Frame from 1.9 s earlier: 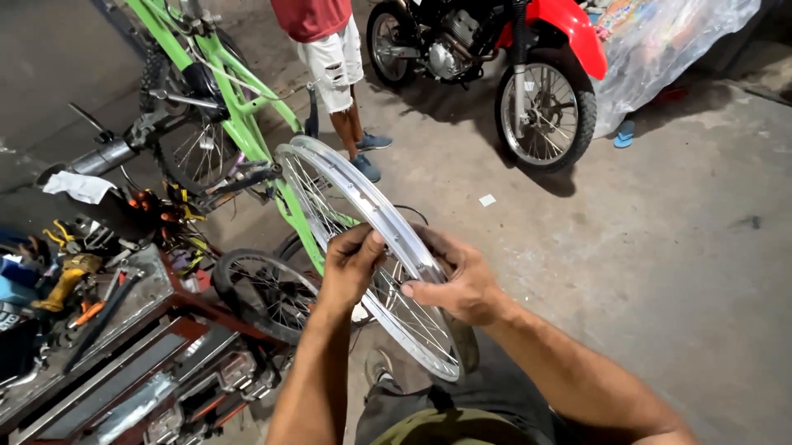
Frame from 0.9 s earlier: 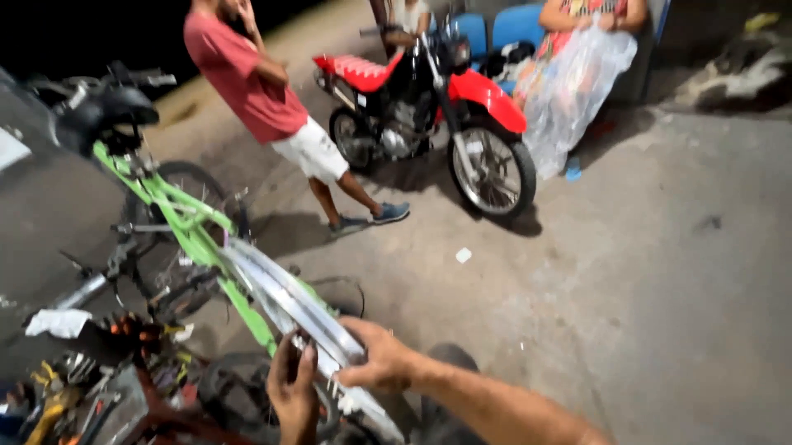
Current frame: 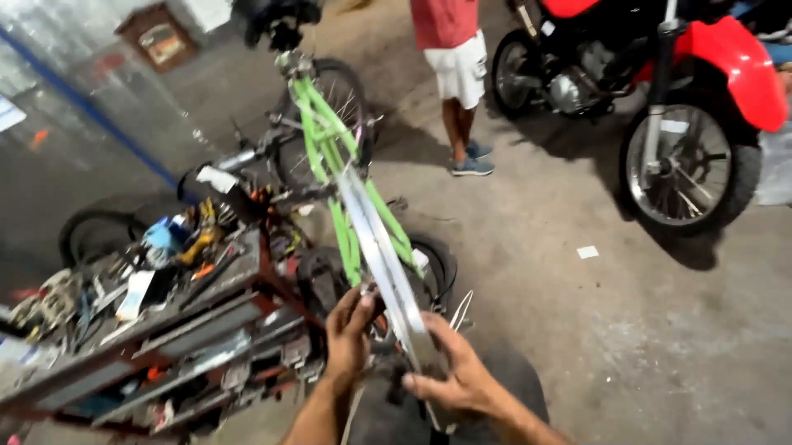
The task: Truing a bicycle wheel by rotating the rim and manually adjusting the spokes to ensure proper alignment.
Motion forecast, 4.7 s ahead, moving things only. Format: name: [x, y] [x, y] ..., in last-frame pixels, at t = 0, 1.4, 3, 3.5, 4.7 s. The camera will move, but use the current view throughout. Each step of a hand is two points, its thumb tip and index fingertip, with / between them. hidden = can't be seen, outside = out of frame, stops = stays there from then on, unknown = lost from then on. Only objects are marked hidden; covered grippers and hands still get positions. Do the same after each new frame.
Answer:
silver spoked bicycle wheel without tire: [390, 290] [432, 286] [403, 294] [399, 292] [400, 299]
small round metal spoke wrench: [368, 292] [349, 212] [372, 375] [383, 393] [318, 177]
left hand: [368, 299]/[373, 284] [353, 215]/[347, 206] [382, 368]/[380, 363] [397, 397]/[389, 383] [325, 178]/[315, 172]
right hand: [405, 379]/[405, 318] [437, 361]/[445, 336] [391, 393]/[391, 385] [430, 331]/[439, 294] [431, 425]/[440, 397]

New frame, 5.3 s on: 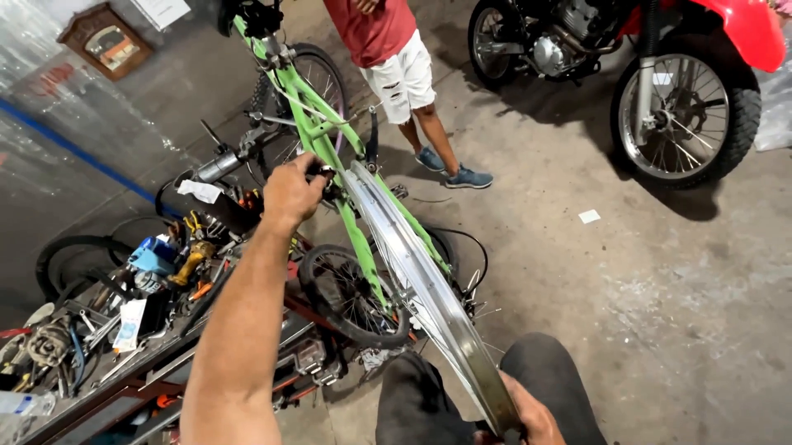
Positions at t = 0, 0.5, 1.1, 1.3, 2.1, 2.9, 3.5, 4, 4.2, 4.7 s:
silver spoked bicycle wheel without tire: [428, 294] [429, 295] [429, 293] [429, 295] [426, 300] [432, 297] [452, 283] [398, 303] [381, 309] [384, 298]
small round metal spoke wrench: [323, 173] [323, 173] [321, 171] [320, 172] [322, 177] [322, 175] [352, 227] [393, 252] [370, 275] [400, 272]
left hand: [321, 180]/[320, 158] [323, 180]/[320, 162] [327, 178]/[311, 159] [326, 178]/[316, 171] [323, 184]/[318, 178] [322, 184]/[319, 176] [358, 237]/[359, 228] [413, 245]/[397, 255] [385, 259]/[378, 271] [412, 282]/[398, 267]
right hand: [478, 430]/[482, 364] [523, 432]/[511, 400] [487, 422]/[495, 396] [482, 425]/[493, 375] [477, 440]/[484, 393] [489, 437]/[508, 442] [515, 397]/[519, 375] [476, 303]/[483, 244] [412, 294]/[412, 226] [429, 298]/[424, 243]

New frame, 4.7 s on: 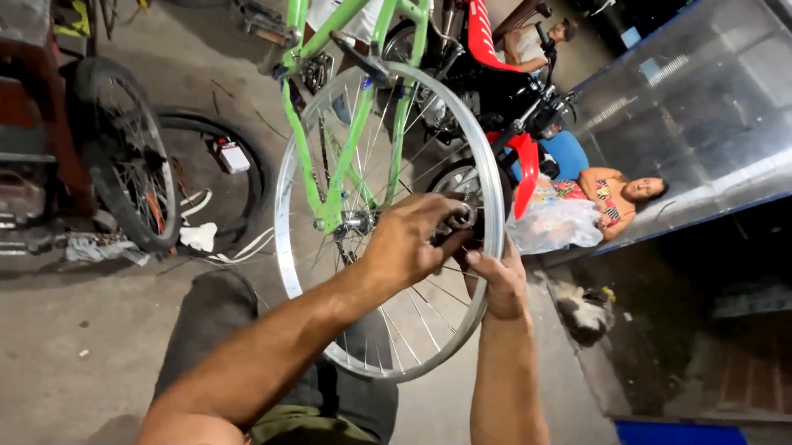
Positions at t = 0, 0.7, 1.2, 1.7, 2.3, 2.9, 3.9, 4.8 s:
silver spoked bicycle wheel without tire: [387, 222] [383, 217] [387, 216] [402, 222] [396, 227] [400, 232] [402, 238] [389, 228]
small round metal spoke wrench: [460, 218] [455, 213] [465, 212] [462, 218] [457, 218] [454, 231] [441, 260] [459, 213]
left hand: [465, 233]/[464, 213] [455, 228]/[457, 203] [457, 229]/[467, 205] [462, 222]/[467, 214] [467, 209]/[451, 199] [459, 240]/[455, 226] [457, 270]/[466, 246] [460, 229]/[457, 201]
right hand: [462, 252]/[474, 205] [473, 258]/[482, 231] [468, 254]/[484, 207] [452, 264]/[489, 204] [446, 264]/[473, 221] [447, 267]/[467, 224] [467, 257]/[464, 212] [465, 263]/[463, 238]

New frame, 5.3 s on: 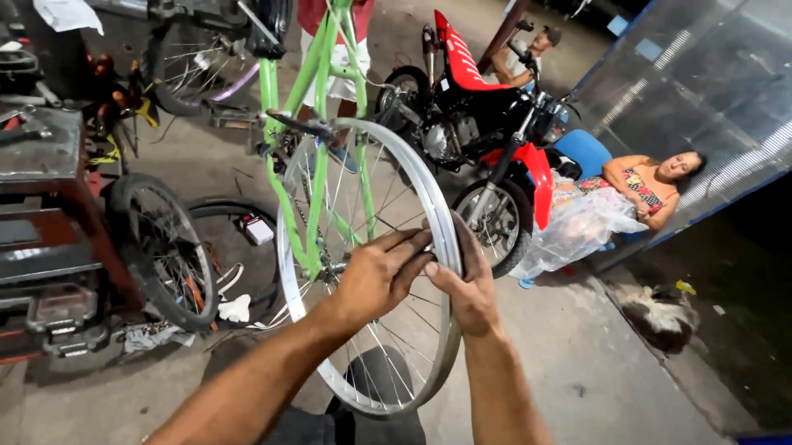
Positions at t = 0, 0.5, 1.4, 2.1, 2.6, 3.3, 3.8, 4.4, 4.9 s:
small round metal spoke wrench: [427, 251] [428, 262] [426, 255] [428, 264] [427, 266] [413, 274] [419, 231] [419, 237] [423, 250]
left hand: [427, 256]/[434, 240] [435, 247]/[439, 254] [438, 256]/[430, 242] [429, 249]/[409, 286] [427, 269]/[433, 253] [422, 295]/[423, 258] [424, 253]/[423, 218] [423, 249]/[430, 230] [433, 255]/[433, 228]
right hand: [427, 267]/[448, 211] [429, 275]/[451, 240] [422, 273]/[450, 237] [429, 275]/[447, 243] [432, 277]/[450, 249] [424, 254]/[415, 221] [434, 277]/[434, 238] [419, 289]/[441, 217] [428, 296]/[450, 236]

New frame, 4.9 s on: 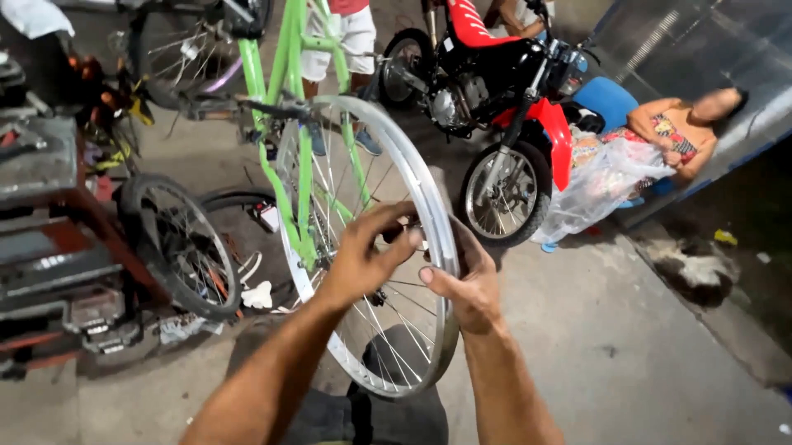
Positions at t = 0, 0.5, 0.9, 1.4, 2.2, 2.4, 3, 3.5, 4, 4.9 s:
silver spoked bicycle wheel without tire: [366, 245] [369, 247] [369, 248] [371, 245] [378, 246] [385, 248] [377, 251] [380, 255] [370, 258] [364, 254]
small round metal spoke wrench: [413, 230] [413, 227] [411, 216] [409, 213] [392, 225] [366, 215] [230, 310] [349, 255] [348, 261] [384, 174]
left hand: [424, 234]/[423, 205] [415, 206]/[421, 211] [423, 248]/[412, 200] [406, 234]/[403, 229] [404, 243]/[393, 224] [382, 232]/[371, 220] [244, 316]/[237, 314] [358, 268]/[341, 259] [359, 280]/[338, 273] [399, 190]/[380, 163]
right hand: [424, 277]/[445, 211] [421, 271]/[446, 216] [421, 260]/[446, 203] [415, 270]/[438, 192] [434, 298]/[417, 246] [436, 253]/[408, 219] [392, 141]/[355, 134] [392, 239]/[395, 200] [417, 254]/[414, 191] [420, 255]/[413, 217]

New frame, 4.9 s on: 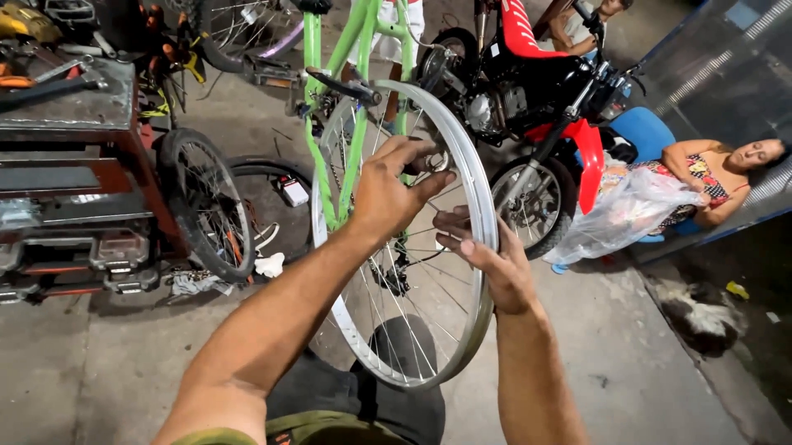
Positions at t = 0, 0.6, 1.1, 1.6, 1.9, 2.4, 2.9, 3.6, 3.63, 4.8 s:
silver spoked bicycle wheel without tire: [403, 235] [407, 237] [414, 242] [433, 249] [428, 251] [436, 259] [426, 255] [453, 258] [456, 257] [347, 255]
small round metal spoke wrench: [436, 161] [441, 170] [443, 173] [448, 214] [445, 218] [440, 224] [435, 229] hidden hidden [362, 287]
left hand: [448, 179]/[434, 150] [453, 191]/[438, 159] [460, 188]/[449, 164] [452, 224]/[452, 197] [453, 202]/[450, 216] [439, 215]/[435, 230] [434, 222]/[430, 245] [453, 244]/[451, 251] [450, 243]/[448, 244] [374, 304]/[359, 281]
right hand: [459, 245]/[455, 208] [457, 265]/[457, 221] [459, 268]/[462, 216] [455, 250]/[475, 175] [446, 258]/[469, 208] [465, 230]/[457, 217] [459, 229]/[455, 223] [466, 300]/[454, 251] [468, 300]/[455, 249] [383, 352]/[368, 359]

